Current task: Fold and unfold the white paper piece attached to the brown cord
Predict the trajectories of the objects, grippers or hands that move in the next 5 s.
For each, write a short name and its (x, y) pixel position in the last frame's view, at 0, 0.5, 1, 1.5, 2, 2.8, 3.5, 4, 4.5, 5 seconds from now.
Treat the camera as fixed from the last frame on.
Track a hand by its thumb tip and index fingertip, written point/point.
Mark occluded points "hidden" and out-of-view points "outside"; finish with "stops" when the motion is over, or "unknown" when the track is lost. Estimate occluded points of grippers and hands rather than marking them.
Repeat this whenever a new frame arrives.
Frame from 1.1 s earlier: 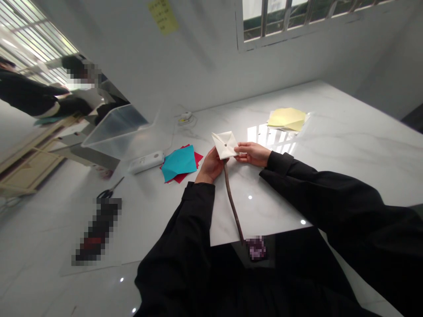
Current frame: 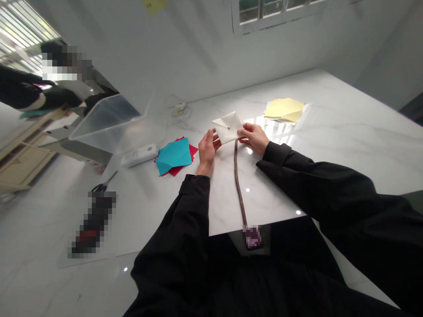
white paper: (228, 128) (225, 132) (225, 133) (224, 134) (225, 134) (227, 137) (229, 137) (232, 139) (227, 136) (229, 137)
small metal tack: (229, 129) (225, 133) (225, 135) (225, 136) (226, 136) (229, 137) (229, 137) (236, 129) (265, 168) (278, 180)
left hand: (214, 128)/(219, 130) (225, 134)/(223, 133) (227, 136)/(224, 135) (227, 137)/(223, 135) (228, 138)/(225, 135) (231, 139)/(228, 135) (231, 140)/(229, 136) (231, 140)/(229, 136) (227, 139)/(224, 136) (227, 139)/(225, 136)
right hand: (235, 132)/(238, 131) (230, 135)/(235, 135) (230, 137)/(234, 125) (231, 136)/(235, 124) (228, 137)/(225, 132) (229, 138)/(229, 137) (231, 139)/(230, 139) (233, 126)/(236, 127) (265, 100)/(266, 103) (275, 189)/(272, 184)

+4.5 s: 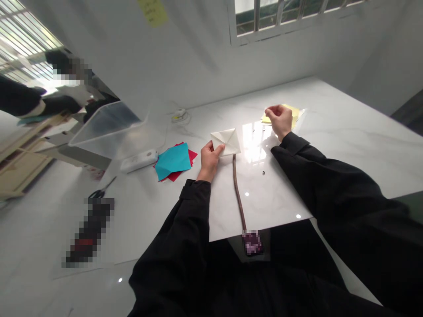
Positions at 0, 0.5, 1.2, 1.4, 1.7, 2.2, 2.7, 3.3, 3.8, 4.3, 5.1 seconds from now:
white paper: (226, 142) (227, 142) (226, 142) (224, 143) (228, 146) (234, 140) (233, 138) (231, 135) (231, 136) (236, 136) (226, 139)
small metal tack: (264, 173) (277, 185) hidden hidden hidden hidden hidden hidden hidden hidden hidden
left hand: (225, 145)/(222, 142) (226, 145)/(223, 142) (222, 141)/(221, 142) (218, 138)/(219, 140) (222, 139)/(223, 140) (230, 143)/(223, 136) (226, 140)/(224, 148) (222, 139)/(219, 146) (221, 139)/(220, 145) (228, 145)/(222, 132) (213, 140)/(210, 137)
right hand: (262, 107)/(263, 110) (273, 194)/(270, 188) (247, 134)/(244, 135) (230, 141)/(230, 132) (232, 147)/(232, 140) (235, 142)/(238, 131) (232, 146)/(247, 112) (245, 137)/(244, 118) (244, 140)/(236, 126) (245, 132)/(244, 124) (240, 137)/(238, 131)

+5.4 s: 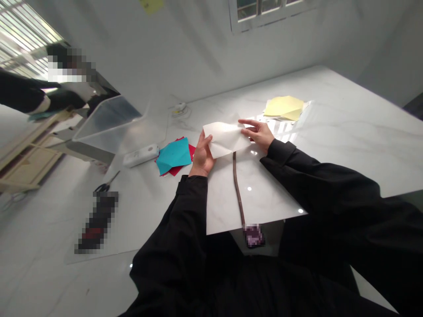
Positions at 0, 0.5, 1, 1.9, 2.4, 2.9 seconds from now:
white paper: (226, 137) (213, 141) (199, 146) (179, 153) (178, 152) (176, 151)
left hand: (212, 134)/(210, 126) (197, 138)/(207, 131) unknown
right hand: (239, 130)/(237, 122) (237, 130)/(235, 121) (236, 136)/(233, 131) (238, 140)/(234, 139) stops

